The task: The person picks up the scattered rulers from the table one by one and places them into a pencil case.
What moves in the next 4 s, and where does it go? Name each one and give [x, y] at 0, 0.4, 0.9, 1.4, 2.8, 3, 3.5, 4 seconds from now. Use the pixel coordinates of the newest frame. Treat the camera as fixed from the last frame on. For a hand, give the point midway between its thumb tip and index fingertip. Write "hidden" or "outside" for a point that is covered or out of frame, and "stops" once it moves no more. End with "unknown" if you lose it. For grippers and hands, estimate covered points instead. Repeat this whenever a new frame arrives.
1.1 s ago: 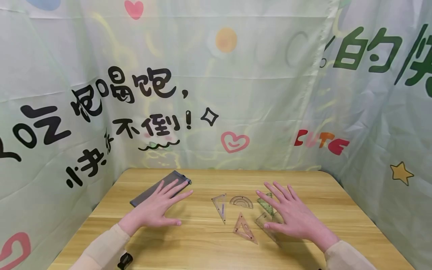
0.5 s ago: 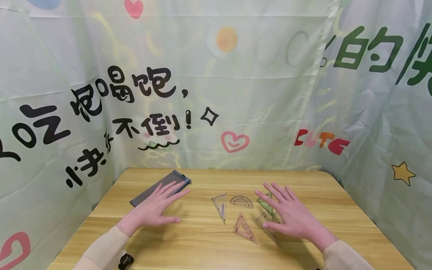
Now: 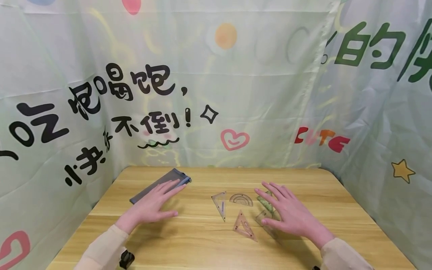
left hand: [185, 200] [180, 197] [175, 195] [171, 195] [161, 202] stops
right hand: [262, 207] [260, 206] [259, 206] [258, 205] [261, 202] [262, 201] [266, 199] [267, 199]

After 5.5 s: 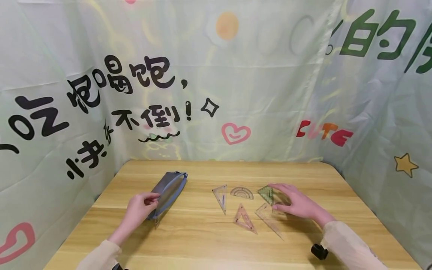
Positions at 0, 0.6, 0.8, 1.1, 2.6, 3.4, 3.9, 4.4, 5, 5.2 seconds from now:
blue mesh pencil case: [166, 194] [166, 198] [166, 199] [167, 200] [170, 204] [172, 207] [171, 206] [171, 207] [174, 209] [175, 209]
left hand: [161, 201] [160, 205] [160, 205] [160, 207] [167, 209] [168, 209] [166, 209] [168, 210] [171, 210] [172, 211]
right hand: [274, 197] [278, 198] [280, 199] [281, 201] [282, 205] [284, 207] [284, 208] [285, 208] [287, 209] [288, 209]

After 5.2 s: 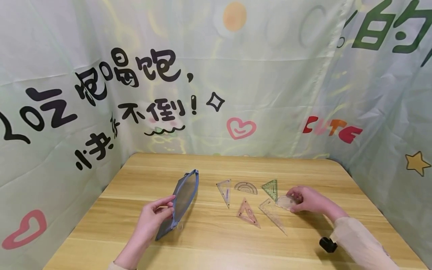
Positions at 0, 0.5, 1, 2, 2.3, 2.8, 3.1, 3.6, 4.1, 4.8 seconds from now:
clear colorless protractor: [287, 202] [288, 202] [287, 202] [288, 201] [290, 200] [289, 196] [283, 192] [272, 184] [263, 180] [250, 176]
right hand: [292, 205] [297, 204] [298, 202] [299, 201] [300, 200] [296, 194] [291, 188] [284, 183] [274, 179] [262, 174]

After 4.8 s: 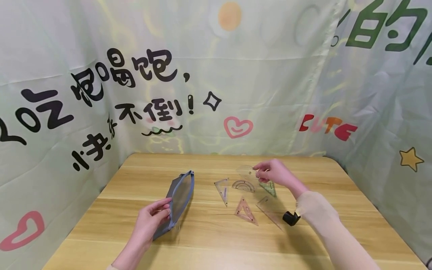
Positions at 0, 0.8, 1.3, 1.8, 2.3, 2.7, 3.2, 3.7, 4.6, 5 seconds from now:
clear colorless protractor: [247, 174] [233, 173] [221, 175] [210, 178] [200, 181] [194, 182] [189, 185] [186, 187] hidden hidden
right hand: [259, 173] [243, 171] [231, 173] [219, 176] [209, 180] [204, 182] [198, 183] [197, 186] [203, 180] [210, 177]

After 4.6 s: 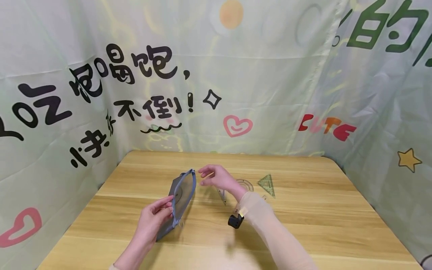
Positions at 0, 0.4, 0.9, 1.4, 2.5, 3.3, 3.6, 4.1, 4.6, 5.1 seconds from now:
right hand: [203, 179] [209, 175] [218, 173] [229, 170] [252, 172] [261, 174] [264, 175] [269, 177] [270, 181] [270, 182]

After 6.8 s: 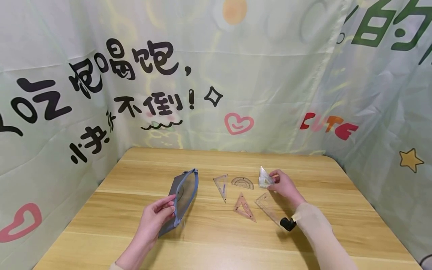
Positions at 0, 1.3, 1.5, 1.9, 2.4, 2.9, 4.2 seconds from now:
green triangle ruler: [265, 178] [260, 176] [259, 175] [256, 173] [252, 172] [247, 170] [230, 170]
right hand: [273, 183] [269, 175] [268, 174] [265, 172] [261, 171] [256, 168] [239, 169]

